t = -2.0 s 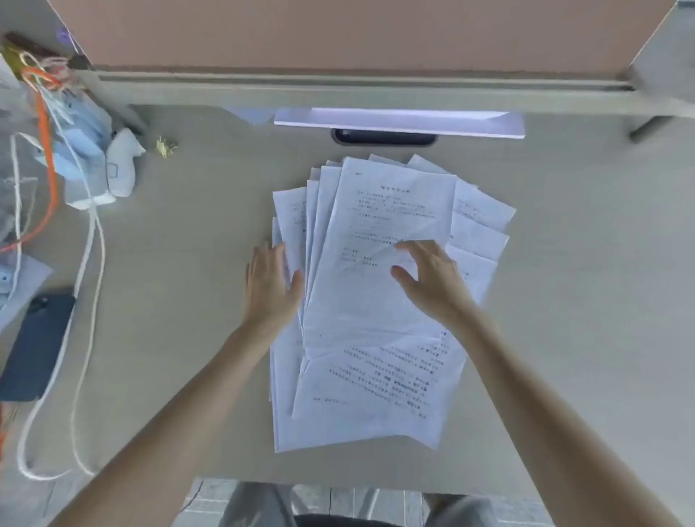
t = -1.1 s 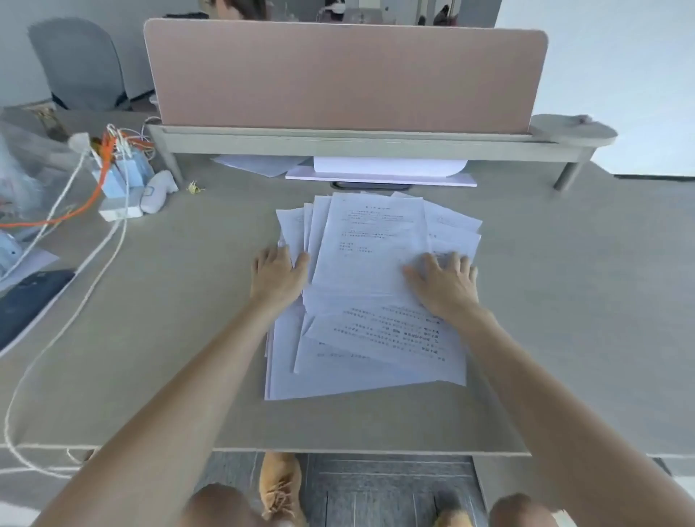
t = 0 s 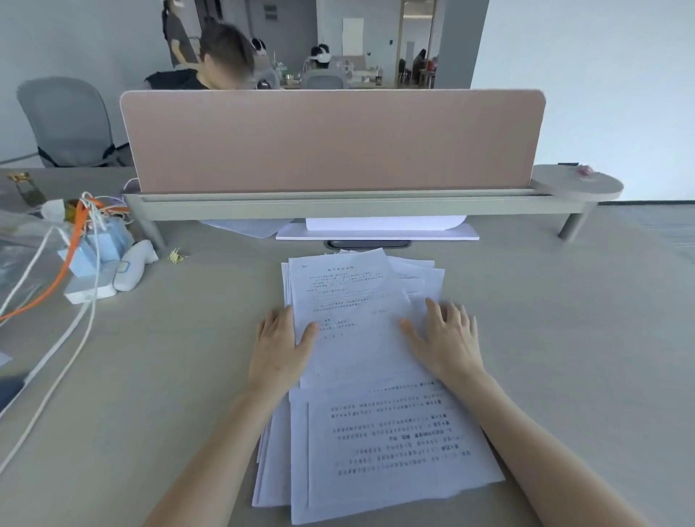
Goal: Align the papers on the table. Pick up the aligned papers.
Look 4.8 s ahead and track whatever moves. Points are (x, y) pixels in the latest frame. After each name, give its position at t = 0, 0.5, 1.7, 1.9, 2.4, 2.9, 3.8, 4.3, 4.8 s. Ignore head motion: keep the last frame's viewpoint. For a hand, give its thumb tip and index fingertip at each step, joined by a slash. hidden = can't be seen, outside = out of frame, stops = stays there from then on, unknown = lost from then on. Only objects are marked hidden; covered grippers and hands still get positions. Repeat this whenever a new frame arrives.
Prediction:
stack of printed white papers: (369, 375) (365, 374) (357, 269) (351, 175) (335, 231) (338, 268) (341, 271) (343, 286) (345, 282)
left hand: (312, 325)/(302, 326) (323, 321)/(303, 297) (295, 263)/(298, 246) (283, 224)/(285, 206) (291, 241)/(289, 230) (294, 229)/(288, 213) (307, 263)/(305, 244) (306, 278)/(310, 261) (311, 271)/(311, 260)
right hand: (403, 321)/(427, 307) (399, 320)/(412, 310) (415, 252)/(414, 235) (420, 206)/(421, 186) (390, 199)/(398, 182) (412, 160)/(423, 165) (416, 189)/(429, 102) (408, 194)/(400, 156) (399, 248)/(403, 225)

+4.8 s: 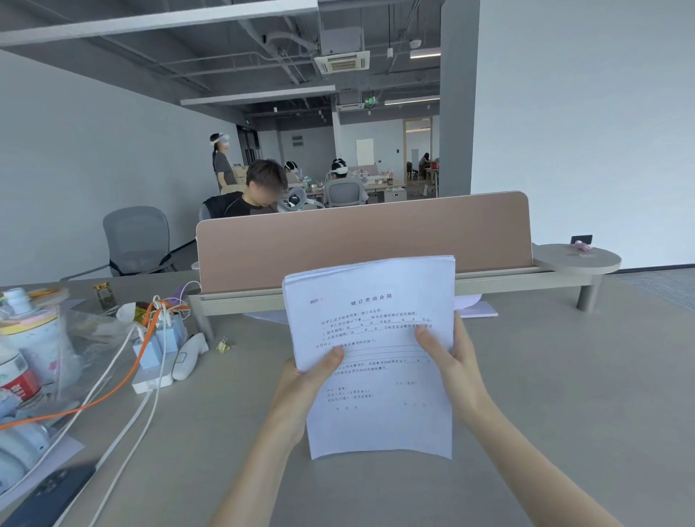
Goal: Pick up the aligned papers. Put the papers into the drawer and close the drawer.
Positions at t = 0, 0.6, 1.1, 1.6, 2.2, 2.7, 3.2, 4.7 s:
stack of printed white papers: (375, 356) (372, 347) (373, 326) (378, 327) (408, 363) (495, 450) outside hidden
left hand: (346, 350)/(346, 340) (345, 355)/(344, 345) (353, 345)/(351, 343) (359, 367)/(359, 364) (377, 366)/(390, 377) (442, 462)/(456, 468) outside unknown
right hand: (417, 326)/(418, 307) (419, 326)/(414, 307) (424, 325)/(415, 314) (423, 367)/(418, 344) (477, 386)/(454, 376) (621, 514)/(585, 497) outside unknown

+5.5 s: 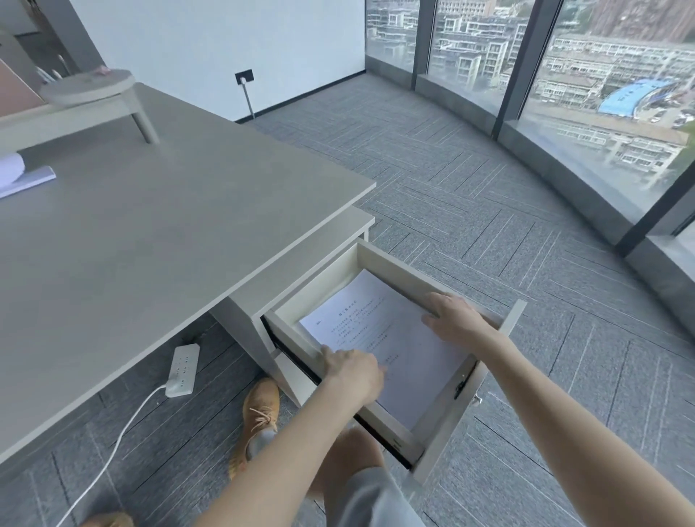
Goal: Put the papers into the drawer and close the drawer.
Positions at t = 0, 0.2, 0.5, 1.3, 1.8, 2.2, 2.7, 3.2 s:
stack of printed white papers: (382, 342) (389, 347) (317, 304) (317, 304) (317, 304) hidden hidden hidden
grey cabinet drawer: (391, 353) (391, 353) (402, 364) (349, 326) (324, 302) (319, 289) (318, 280) (316, 280)
left hand: (380, 364)/(359, 368) (372, 345)/(350, 344) (334, 284)/(324, 258) (270, 277)/(297, 227) (273, 261)/(297, 216) stops
right hand: (427, 317)/(433, 312) (453, 335)/(438, 316) (494, 384)/(496, 337) (395, 343)/(428, 302) (337, 307)/(374, 271) (316, 291)/(352, 258) (307, 285)/(343, 252) (302, 285)/(342, 253)

